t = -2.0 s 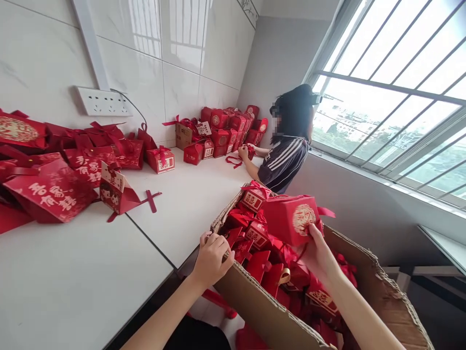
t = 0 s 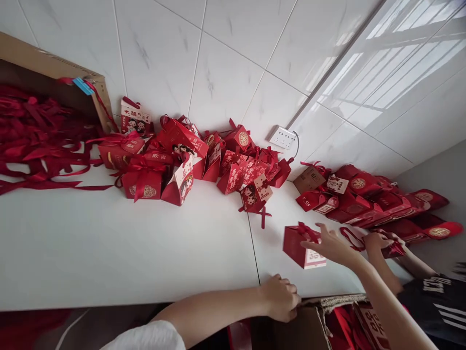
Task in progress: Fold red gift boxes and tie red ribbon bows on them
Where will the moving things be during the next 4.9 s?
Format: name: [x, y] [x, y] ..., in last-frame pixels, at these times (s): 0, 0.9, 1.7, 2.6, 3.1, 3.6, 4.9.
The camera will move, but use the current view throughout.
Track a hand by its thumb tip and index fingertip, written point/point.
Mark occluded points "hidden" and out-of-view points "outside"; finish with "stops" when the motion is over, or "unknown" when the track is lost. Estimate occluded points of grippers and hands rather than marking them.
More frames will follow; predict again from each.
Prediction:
red gift box with ribbon bow and rope handles: [304, 246] [215, 246] [211, 250] [214, 256] [214, 255] [217, 251] [281, 289]
left hand: [295, 316]/[294, 306] [188, 255]/[185, 249] [210, 251]/[211, 232] [207, 240]/[204, 243] [204, 240]/[198, 244] [207, 287]/[198, 305] [331, 341]/[336, 329]
right hand: [297, 242]/[304, 227] [219, 274]/[230, 250] [234, 284]/[239, 303] [240, 255]/[242, 272] [249, 253]/[246, 267] [227, 261]/[231, 236] [296, 332]/[376, 318]

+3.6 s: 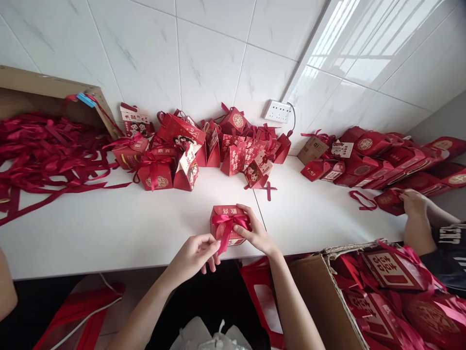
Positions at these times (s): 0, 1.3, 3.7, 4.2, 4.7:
red gift box with ribbon bow and rope handles: [230, 226] [289, 244] [186, 200] stops
red and cream gift box with cartoon wedding couple: [258, 169] [258, 169] [258, 169] [259, 161] [274, 199]
left hand: [221, 241]/[216, 256] [313, 254]/[315, 245] [259, 222]/[261, 227] [258, 223]/[258, 228] [248, 184]/[263, 193]
right hand: [235, 224]/[237, 206] [294, 262]/[353, 238] [333, 223]/[335, 216] [267, 155]/[268, 156] [265, 167]/[255, 168]

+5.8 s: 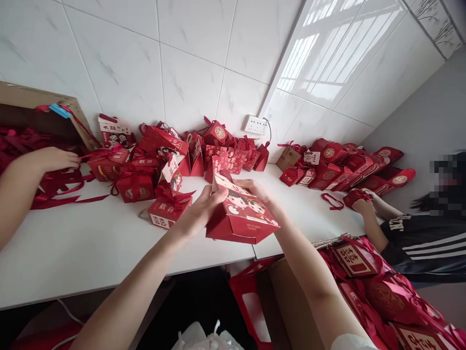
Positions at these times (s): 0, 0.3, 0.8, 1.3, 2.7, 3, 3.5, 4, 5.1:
red and cream gift box with cartoon wedding couple: [240, 211] [227, 223] [217, 236] [218, 233] [216, 233] [216, 232] [251, 219] [246, 221] [241, 256]
left hand: [226, 186]/[227, 189] [222, 203]/[217, 187] [225, 209]/[223, 211] [220, 214]/[221, 217] [217, 216]/[233, 210] [217, 216]/[234, 210] [225, 239]/[215, 201] [223, 220]/[219, 200] [244, 205]/[238, 198]
right hand: [232, 180]/[229, 189] [233, 184]/[237, 192] [225, 216]/[225, 214] [223, 220]/[224, 223] [228, 218]/[225, 222] [226, 219]/[224, 221] [283, 209]/[279, 212] [281, 218]/[272, 210] [270, 223]/[260, 231]

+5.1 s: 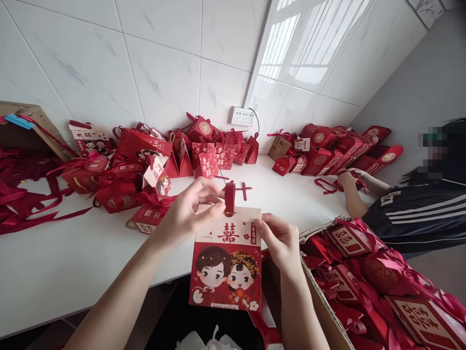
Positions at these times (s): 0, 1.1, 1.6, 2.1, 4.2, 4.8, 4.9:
red and cream gift box with cartoon wedding couple: [227, 259] [229, 272] [225, 271] [227, 271] [183, 278] [232, 271] [232, 270]
left hand: [226, 205]/[221, 197] [232, 214]/[241, 192] [222, 217]/[239, 192] [226, 213]/[241, 190] [200, 224]/[212, 197] [233, 220]/[244, 197] [233, 219]/[244, 196]
right hand: [256, 220]/[248, 229] [260, 226]/[254, 238] [254, 231]/[250, 233] [261, 227]/[251, 237] [174, 212]/[177, 199] [247, 224]/[243, 222] [247, 222]/[242, 221]

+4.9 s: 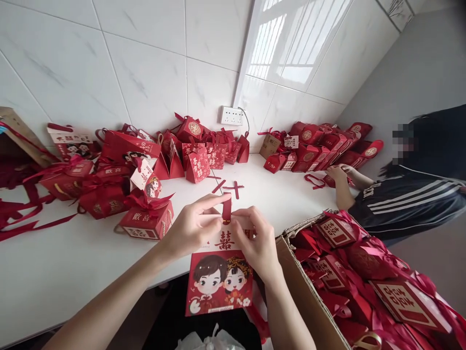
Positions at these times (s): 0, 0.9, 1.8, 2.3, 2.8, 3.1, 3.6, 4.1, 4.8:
red and cream gift box with cartoon wedding couple: [221, 268] [221, 267] [253, 262] [269, 315] outside outside hidden hidden outside
left hand: [222, 218]/[233, 195] [225, 220]/[235, 193] [258, 216]/[269, 205] [269, 255]/[286, 232] outside/[288, 304] outside unknown
right hand: [236, 220]/[231, 219] [237, 222]/[233, 220] [266, 222]/[262, 226] [284, 258]/[277, 261] outside outside unknown

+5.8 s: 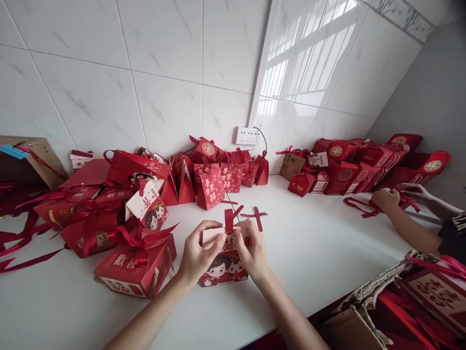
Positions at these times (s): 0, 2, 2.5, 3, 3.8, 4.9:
red and cream gift box with cartoon wedding couple: [225, 259] [229, 266] [232, 265] [235, 263] [226, 272] [226, 270]
left hand: [224, 234]/[221, 230] [229, 250]/[234, 247] unknown

